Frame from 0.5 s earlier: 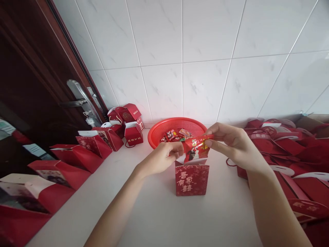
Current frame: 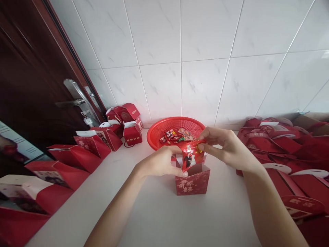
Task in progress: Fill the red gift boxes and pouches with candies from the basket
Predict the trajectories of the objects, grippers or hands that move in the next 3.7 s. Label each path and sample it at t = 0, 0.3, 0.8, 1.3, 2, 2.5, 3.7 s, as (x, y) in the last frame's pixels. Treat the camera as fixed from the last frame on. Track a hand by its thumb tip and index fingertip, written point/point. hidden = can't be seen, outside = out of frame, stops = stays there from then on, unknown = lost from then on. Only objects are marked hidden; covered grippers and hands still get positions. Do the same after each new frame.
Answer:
red candy packet with cartoon print: (193, 155) (193, 160) (191, 167) hidden hidden hidden hidden
left hand: (189, 176)/(192, 163) (190, 179)/(192, 160) (188, 180)/(199, 156) (189, 178)/(194, 155) (187, 166)/(193, 156) (179, 161)/(180, 161) (184, 159)/(181, 164)
right hand: (198, 144)/(200, 147) (199, 150)/(195, 154) (206, 159)/(198, 166) (203, 160)/(191, 163) (200, 171)/(192, 152) (197, 162)/(195, 162) (198, 158)/(195, 160)

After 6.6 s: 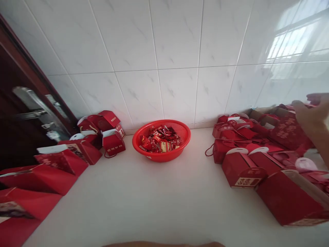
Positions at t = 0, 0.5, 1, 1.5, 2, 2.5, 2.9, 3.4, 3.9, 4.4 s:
red gift box with cord handles and white interior: (113, 143) (113, 143) (113, 143) (113, 145) (113, 152) (145, 182) (167, 184) (170, 190) stops
right hand: (290, 101)/(303, 95) (148, 206)/(142, 211) (130, 227)/(125, 232) (130, 231)/(126, 235) (130, 221)/(129, 223) (149, 180)/(159, 172) (178, 164)/(181, 167) (183, 164)/(184, 173) (186, 160)/(185, 170) (184, 163)/(186, 172)

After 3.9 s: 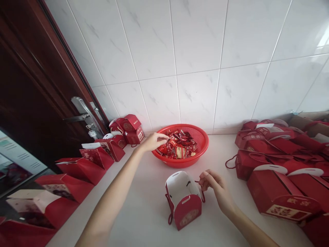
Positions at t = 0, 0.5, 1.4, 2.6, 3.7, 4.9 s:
bunch of red candy packets: hidden hidden hidden (187, 132) (184, 137) (194, 131)
left hand: (166, 141)/(169, 140) (176, 139)/(175, 136) (179, 135)/(177, 136) (179, 132)/(180, 134) (180, 129)/(181, 131) (186, 128)/(187, 130)
right hand: (203, 170)/(201, 181) (200, 172)/(202, 183) (198, 140)/(198, 147) (188, 131)/(190, 128) (181, 137)/(187, 136) (194, 125)/(196, 127)

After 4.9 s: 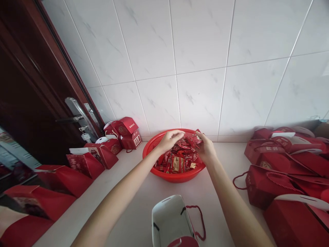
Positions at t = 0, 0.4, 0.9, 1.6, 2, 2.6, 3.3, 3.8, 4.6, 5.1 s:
bunch of red candy packets: (194, 139) (200, 139) (200, 139) (201, 141) (201, 141) (201, 141) (200, 142) (200, 142) (199, 141) (197, 142)
left hand: (185, 135)/(187, 137) (186, 150)/(187, 148) (177, 133)/(177, 136) (185, 157)/(190, 159) unknown

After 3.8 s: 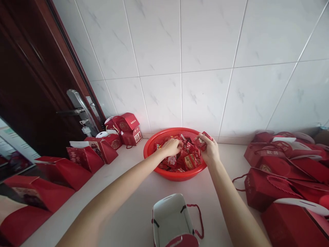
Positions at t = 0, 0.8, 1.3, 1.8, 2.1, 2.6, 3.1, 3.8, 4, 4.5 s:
bunch of red candy packets: (203, 141) (201, 141) (199, 141) (198, 142) (197, 143) (197, 142) (195, 143) (192, 144) stops
left hand: (178, 148)/(182, 149) (177, 155)/(171, 156) (179, 132)/(178, 139) (182, 138)/(189, 136) (162, 149)/(167, 149) (170, 160)/(172, 153) (177, 145)/(181, 137) (179, 139)/(179, 133) (182, 141)/(184, 139) (185, 140)/(184, 138)
right hand: (198, 133)/(203, 136) (197, 133)/(204, 136) (194, 135)/(198, 135) (191, 137)/(194, 134) (191, 137)/(195, 136) (191, 137)/(194, 134) (189, 139)/(192, 135) (184, 144)/(186, 136) (183, 143)/(186, 139) (185, 141)/(191, 140)

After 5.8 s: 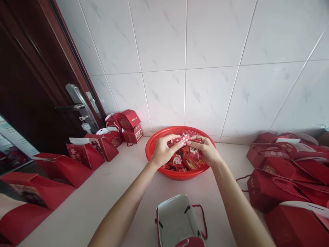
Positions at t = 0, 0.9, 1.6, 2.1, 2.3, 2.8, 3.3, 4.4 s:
bunch of red candy packets: (195, 149) (202, 165) (215, 175) (223, 162) (223, 163) (225, 168) (216, 177) (220, 176)
red candy packet with white circles: (181, 140) (176, 148) (187, 159) (190, 167) (191, 167) (190, 165) (188, 158) (191, 150)
left hand: (185, 142)/(183, 138) (184, 153)/(186, 147) (192, 170)/(194, 152) (188, 170)/(198, 166) (188, 171)/(200, 168) (187, 169)/(196, 163) (187, 168)/(190, 140) (187, 162)/(189, 142)
right hand: (186, 142)/(190, 141) (188, 153)/(195, 147) (201, 160)/(203, 158) (212, 156)/(200, 143) (209, 156)/(198, 140) (210, 157)/(206, 146) (199, 166)/(200, 160) (205, 153)/(207, 152)

